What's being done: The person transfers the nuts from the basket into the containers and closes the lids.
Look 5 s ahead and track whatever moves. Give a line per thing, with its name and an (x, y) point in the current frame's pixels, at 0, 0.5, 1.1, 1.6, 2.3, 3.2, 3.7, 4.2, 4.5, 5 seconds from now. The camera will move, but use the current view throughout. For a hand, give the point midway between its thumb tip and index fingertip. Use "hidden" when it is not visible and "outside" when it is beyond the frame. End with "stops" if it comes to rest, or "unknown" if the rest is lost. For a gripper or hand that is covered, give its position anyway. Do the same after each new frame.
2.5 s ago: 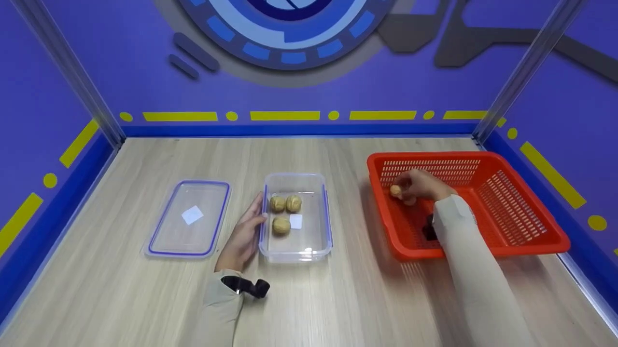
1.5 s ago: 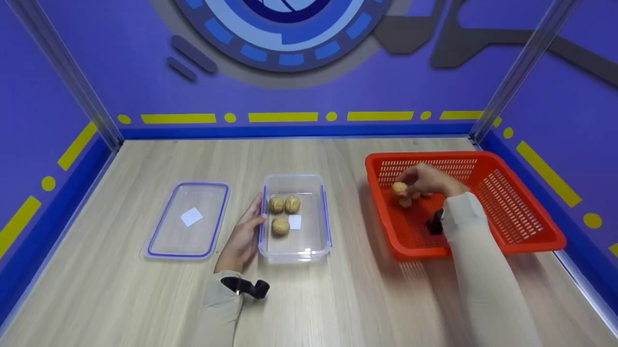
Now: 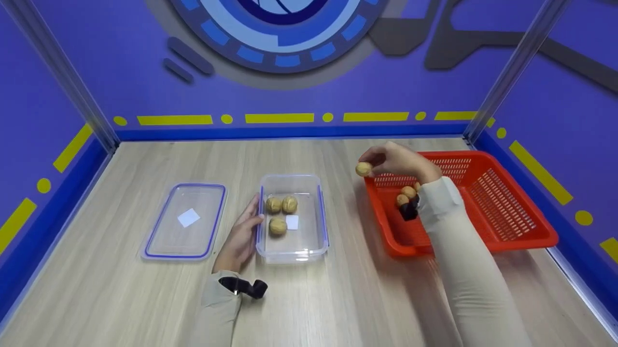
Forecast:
tan walnut: (364, 169) (337, 175) (303, 190) (289, 202) (287, 212) (291, 224) stops
right hand: (367, 174) (340, 179) (307, 193) (295, 203) (293, 215) (296, 226) (296, 225) (299, 213) (301, 202) (319, 182)

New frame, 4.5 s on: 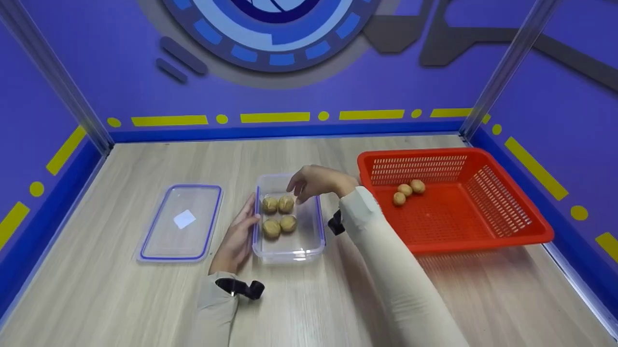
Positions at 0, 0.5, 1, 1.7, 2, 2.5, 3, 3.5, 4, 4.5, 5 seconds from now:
tan walnut: (417, 186) (417, 186) (417, 186) (417, 186) (417, 186) (417, 185) (417, 191) (416, 195) (417, 192) (413, 183) (403, 178)
right hand: (298, 201) (316, 181) (351, 167) (399, 171) (410, 176) (415, 184) (415, 192) (416, 199) (418, 196) (413, 187) (404, 182)

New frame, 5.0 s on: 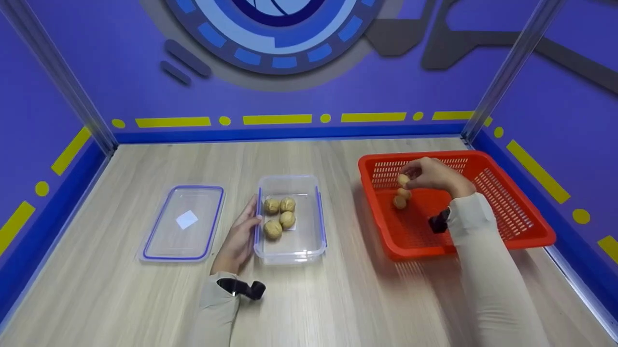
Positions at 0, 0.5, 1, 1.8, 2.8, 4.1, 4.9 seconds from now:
tan walnut: (404, 180) (391, 178) (370, 175) (327, 181) (288, 199) (278, 214) (278, 216)
right hand: (405, 184) (392, 183) (373, 181) (330, 187) (293, 202) (283, 214) (285, 210)

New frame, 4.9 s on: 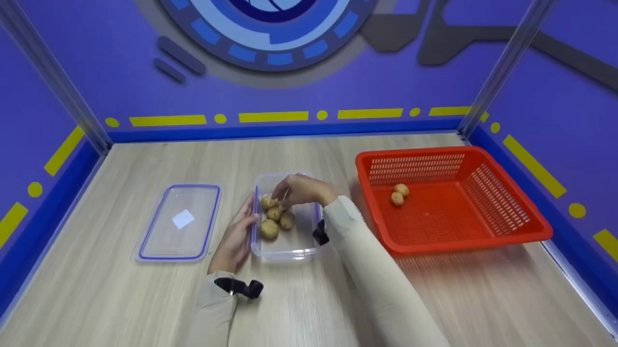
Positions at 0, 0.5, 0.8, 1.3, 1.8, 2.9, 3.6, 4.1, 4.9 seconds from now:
right hand: (282, 208) (293, 188) (309, 171) (343, 164) (374, 170) (403, 186) (404, 197) (406, 194) (401, 184)

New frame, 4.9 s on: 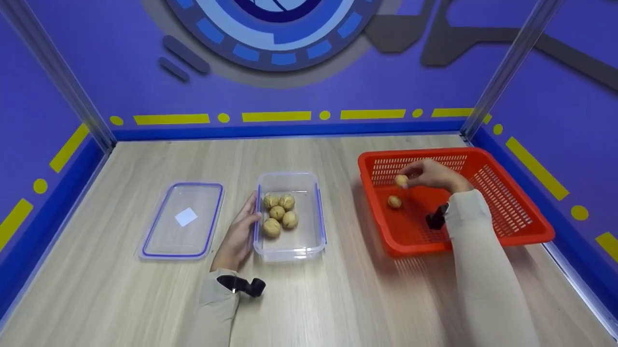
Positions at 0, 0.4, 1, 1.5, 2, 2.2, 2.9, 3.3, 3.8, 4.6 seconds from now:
tan walnut: (402, 180) (394, 174) (377, 169) (352, 170) (324, 179) (314, 187) (289, 213) (289, 221) (286, 225) (278, 242)
right hand: (403, 185) (397, 179) (380, 174) (355, 175) (328, 184) (317, 191) (294, 216) (294, 223) stops

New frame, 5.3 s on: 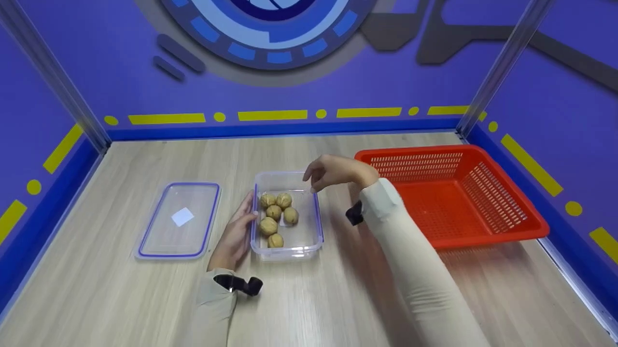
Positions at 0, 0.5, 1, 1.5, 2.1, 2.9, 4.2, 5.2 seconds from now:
tan walnut: (390, 199) (390, 199) (390, 199) (390, 199) (391, 199) (388, 195) (373, 178) (315, 189)
right hand: (312, 191) (352, 175) (379, 179) (385, 189) (387, 199) (388, 198) (373, 182) (314, 194)

